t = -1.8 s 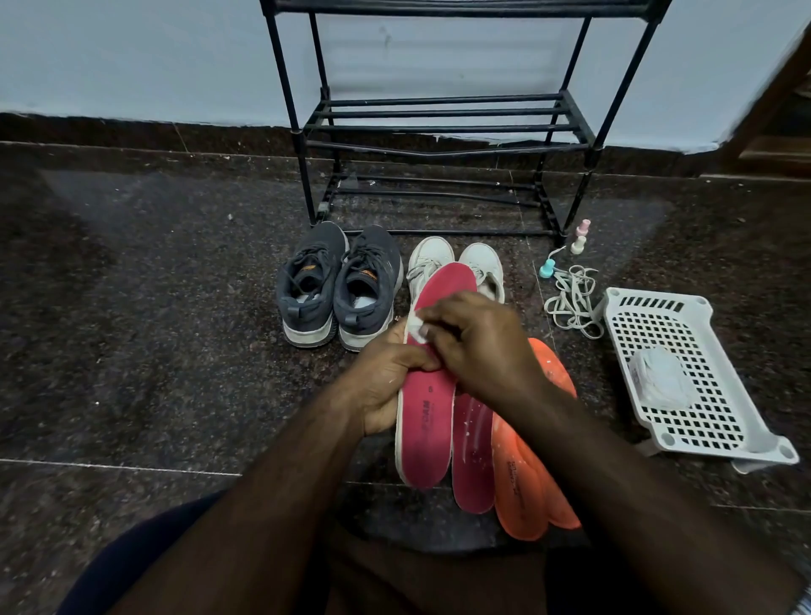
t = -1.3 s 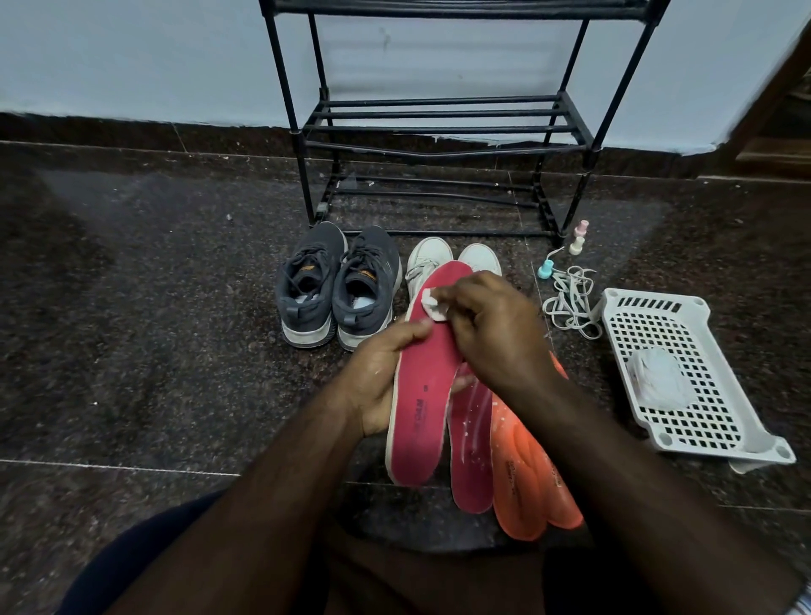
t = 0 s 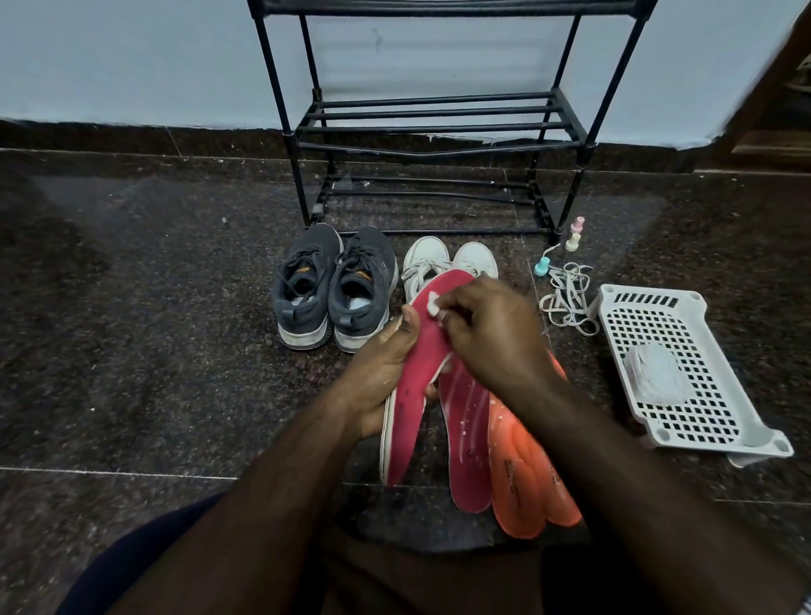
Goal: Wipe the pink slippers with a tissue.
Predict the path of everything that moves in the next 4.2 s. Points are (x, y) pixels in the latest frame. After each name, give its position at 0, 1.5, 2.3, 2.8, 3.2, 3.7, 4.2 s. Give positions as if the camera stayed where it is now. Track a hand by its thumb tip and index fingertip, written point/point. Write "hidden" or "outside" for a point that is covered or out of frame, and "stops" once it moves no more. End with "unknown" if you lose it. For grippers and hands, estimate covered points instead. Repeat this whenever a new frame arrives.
pink insole: (417, 373) (392, 437) (407, 449) stops
pink insole: (468, 429) (468, 429) (478, 430) (480, 416) (455, 375) (426, 365) (434, 367)
small crumpled white tissue: (433, 304) (475, 360) (496, 356) (501, 350) (496, 329) (500, 310) (516, 266)
left hand: (419, 305)/(448, 320) (386, 400)/(375, 386) (454, 423)/(430, 397) (462, 421)/(457, 411) (430, 350)/(441, 352) (377, 301)/(443, 322) (395, 304)/(457, 320)
right hand: (451, 307)/(440, 299) (479, 366)/(471, 350) (502, 361)/(494, 344) (504, 356)/(499, 341) (494, 332)/(493, 314) (502, 312)/(497, 294) (511, 276)/(515, 256)

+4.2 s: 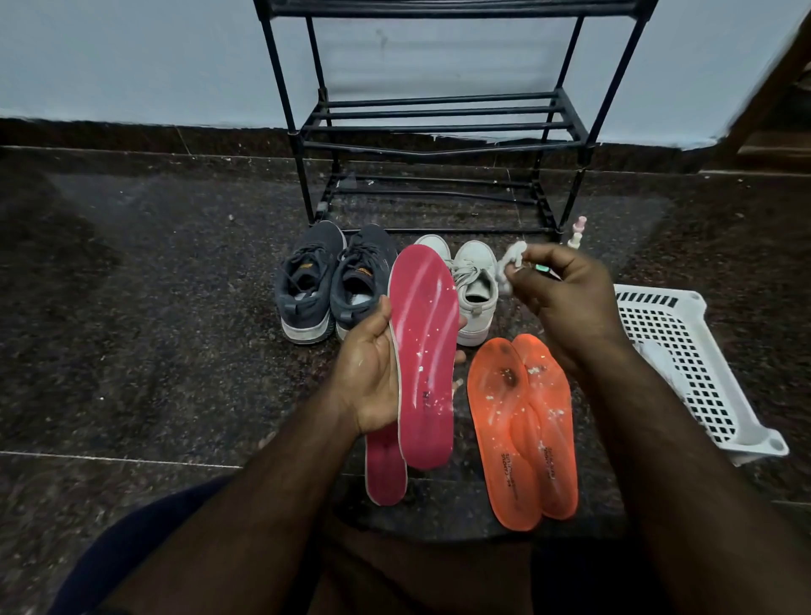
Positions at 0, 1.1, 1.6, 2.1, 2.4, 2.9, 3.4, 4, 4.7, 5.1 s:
pink insole: (424, 356) (432, 376) (433, 382) (430, 380) (425, 379) (427, 387) (423, 389) (427, 388) stops
small crumpled white tissue: (511, 262) (442, 299) (452, 306) (451, 301) (412, 332) (440, 316) (436, 318) (436, 315) (427, 312) (410, 332)
left hand: (393, 299)/(453, 315) (425, 305)/(478, 336) (431, 310)/(484, 344) (431, 311)/(480, 341) (403, 288)/(464, 309) (431, 304)/(477, 335) (426, 306)/(475, 333) (418, 300)/(474, 324) (410, 302)/(464, 320) (406, 302)/(454, 327)
right hand: (506, 272)/(510, 252) (454, 299)/(443, 292) (465, 303)/(453, 299) (463, 295)/(454, 289) (417, 327)/(418, 317) (455, 313)/(445, 311) (449, 313)/(438, 311) (446, 309)/(434, 302) (439, 317)/(432, 313) (421, 331)/(415, 330)

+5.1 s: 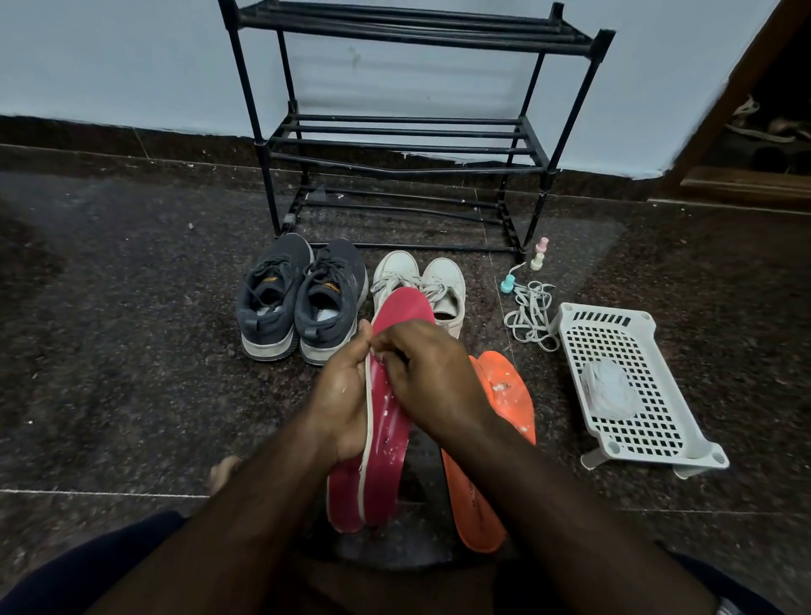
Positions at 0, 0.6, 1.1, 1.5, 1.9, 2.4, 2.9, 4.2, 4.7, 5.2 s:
pink insole: (389, 406) (387, 398) (394, 392) (384, 392) (380, 393) (381, 396) (382, 395) (385, 386) (382, 398) (380, 395)
small crumpled white tissue: (375, 351) (421, 304) (399, 313) (367, 358) (358, 367) (359, 358) (363, 357) (421, 308) (400, 348) (395, 353)
left hand: (371, 320)/(419, 347) (365, 320)/(414, 333) (371, 320)/(423, 337) (369, 317)/(419, 342) (362, 316)/(412, 346) (355, 320)/(414, 349) (352, 315)/(419, 349) (369, 313)/(422, 340) (374, 318)/(417, 331) (366, 318)/(418, 338)
right hand: (385, 351)/(380, 349) (421, 306)/(424, 275) (410, 319)/(400, 310) (383, 358)/(370, 351) (373, 369)/(364, 358) (375, 362)/(366, 354) (376, 362)/(367, 352) (429, 307)/(422, 297) (408, 343)/(398, 332) (409, 351)/(397, 343)

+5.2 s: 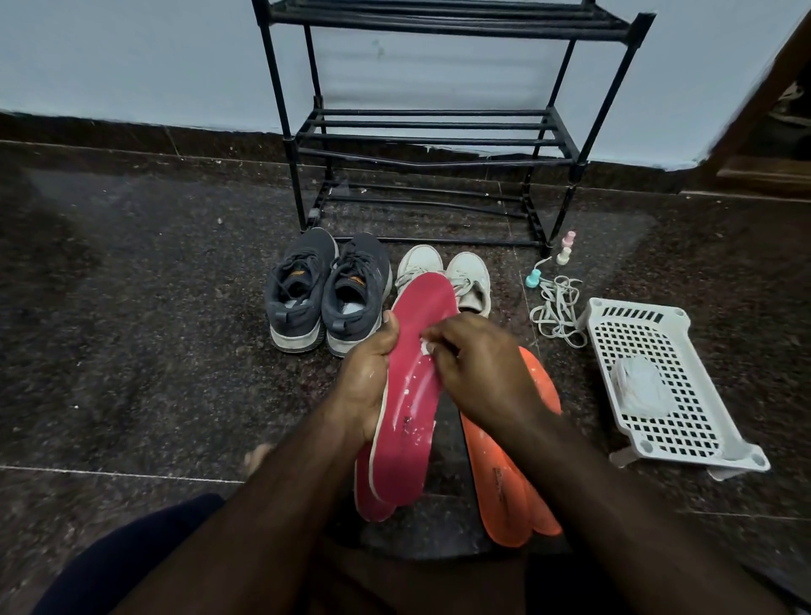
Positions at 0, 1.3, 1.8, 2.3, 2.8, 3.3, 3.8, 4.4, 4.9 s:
small crumpled white tissue: (426, 346) (444, 320) (470, 306) (428, 348) (432, 336) (436, 328) (423, 344) (470, 295) (441, 308)
left hand: (397, 311)/(449, 332) (402, 309)/(451, 328) (400, 313)/(444, 336) (401, 311)/(449, 331) (398, 312)/(444, 332) (400, 315)/(441, 330) (397, 317)/(440, 335) (384, 307)/(432, 324) (408, 318)/(448, 331)
right hand: (439, 345)/(427, 337) (460, 320)/(444, 303) (478, 306)/(466, 294) (441, 352)/(422, 343) (451, 341)/(433, 336) (456, 331)/(443, 325) (439, 347)/(421, 339) (474, 304)/(474, 285) (455, 319)/(439, 307)

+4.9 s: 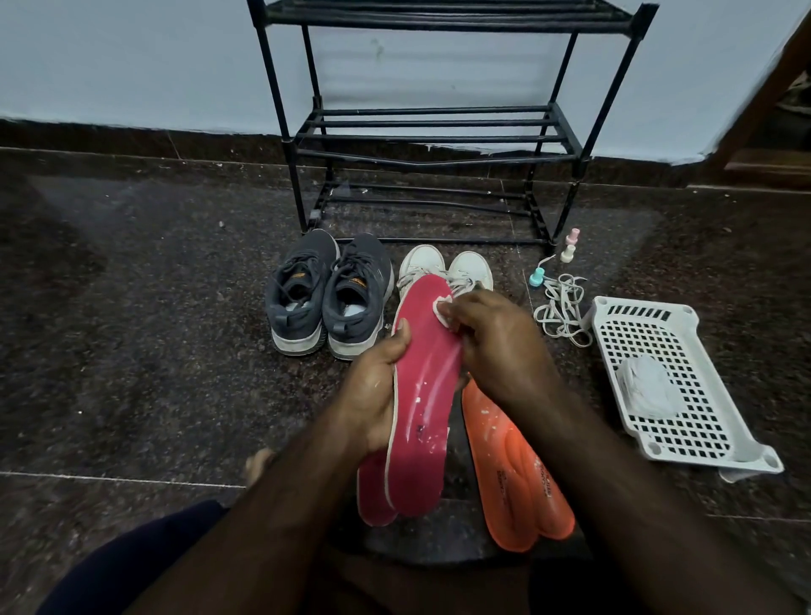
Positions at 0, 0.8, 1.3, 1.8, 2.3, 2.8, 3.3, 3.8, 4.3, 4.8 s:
pink insole: (423, 393) (418, 394) (405, 385) (407, 383) (405, 381) (411, 380) stops
small crumpled white tissue: (441, 309) (440, 319) (414, 355) (431, 341) (418, 351) (463, 328) (474, 312) (465, 322) (419, 351) (403, 362)
left hand: (408, 321)/(449, 333) (404, 322)/(442, 337) (391, 314)/(433, 334) (386, 314)/(431, 333) (384, 312)/(430, 335) (387, 314)/(421, 333) (388, 314)/(419, 330) (390, 315)/(421, 330) (387, 315)/(433, 336) (385, 311)/(433, 332)
right hand: (455, 321)/(439, 308) (450, 330)/(437, 315) (432, 366)/(412, 362) (450, 353)/(434, 346) (434, 363)/(420, 360) (460, 325)/(455, 284) (459, 319)/(462, 310) (474, 330)/(467, 308) (425, 363)/(415, 355) (410, 367)/(402, 360)

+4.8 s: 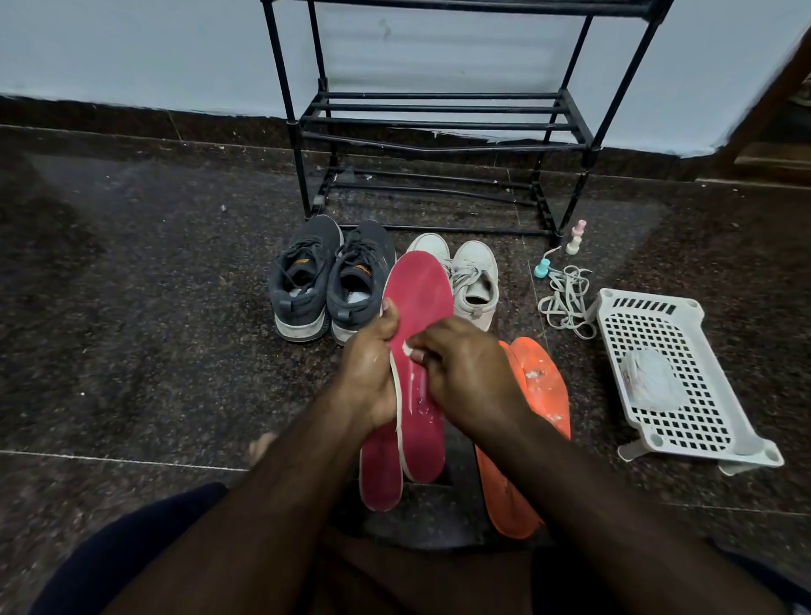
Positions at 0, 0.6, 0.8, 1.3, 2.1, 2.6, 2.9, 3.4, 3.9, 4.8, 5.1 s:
pink insole: (418, 366) (398, 339) (412, 348) (413, 343) (398, 310) (400, 312) (399, 311) (414, 314) (418, 318) (417, 330) (418, 326)
small crumpled white tissue: (409, 349) (403, 390) (402, 339) (406, 342) (427, 334) (405, 356) (418, 347) (410, 348) (404, 356) (406, 361) (453, 302)
left hand: (392, 298)/(440, 320) (359, 283)/(410, 302) (373, 292)/(424, 306) (377, 300)/(432, 314) (398, 292)/(439, 315) (388, 299)/(434, 318) (387, 300)/(433, 317) (405, 308)/(447, 330) (406, 307)/(445, 332) (417, 313)/(440, 330) (415, 300)/(449, 313)
right hand: (417, 354)/(409, 347) (404, 379)/(393, 374) (413, 343)/(404, 337) (416, 343)/(407, 337) (431, 335)/(423, 315) (415, 359)/(406, 355) (432, 345)/(414, 345) (424, 345)/(411, 344) (417, 353)/(408, 346) (421, 355)/(412, 349) (458, 303)/(450, 289)

